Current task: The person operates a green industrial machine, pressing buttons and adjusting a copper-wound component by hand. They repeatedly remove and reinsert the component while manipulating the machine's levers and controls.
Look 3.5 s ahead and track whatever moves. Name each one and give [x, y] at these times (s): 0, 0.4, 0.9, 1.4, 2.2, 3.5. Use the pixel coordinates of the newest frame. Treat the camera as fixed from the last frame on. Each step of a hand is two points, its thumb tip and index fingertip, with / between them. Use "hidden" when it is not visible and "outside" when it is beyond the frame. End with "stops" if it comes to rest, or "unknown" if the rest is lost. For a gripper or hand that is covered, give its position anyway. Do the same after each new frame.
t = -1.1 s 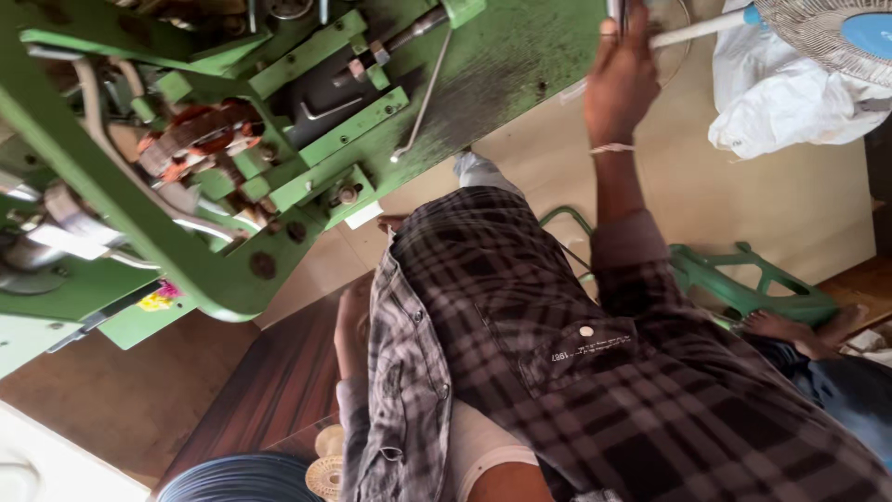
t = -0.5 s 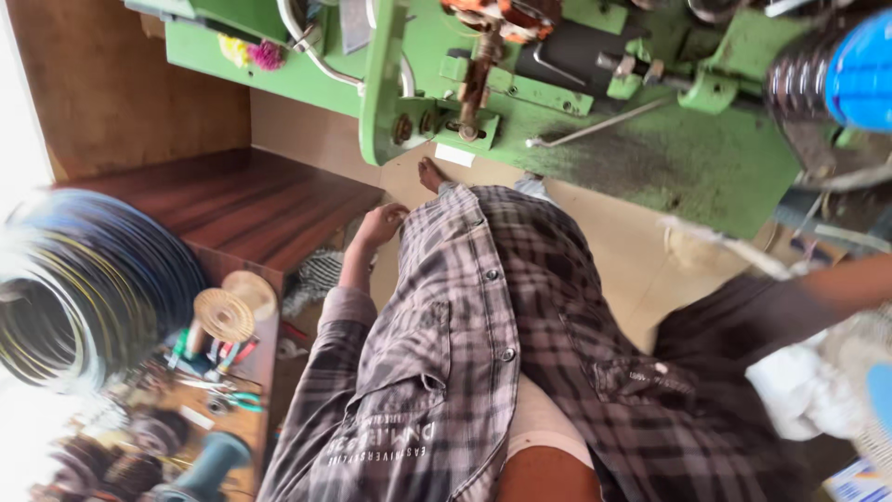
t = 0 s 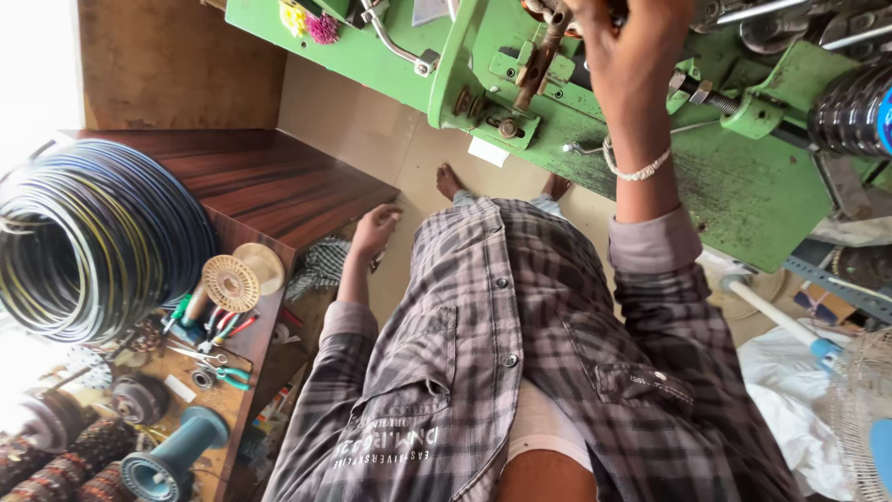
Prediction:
copper-wound motor stator: [574, 14] outside outside outside outside outside
left hand: [395, 213]/[397, 208] [271, 92]/[280, 86] outside [576, 18]/outside [582, 18]/outside [576, 33]/outside
right hand: outside [626, 21]/outside [619, 21]/[627, 9] [610, 31]/[607, 39] [546, 197]/[550, 193] [710, 43]/[675, 43]

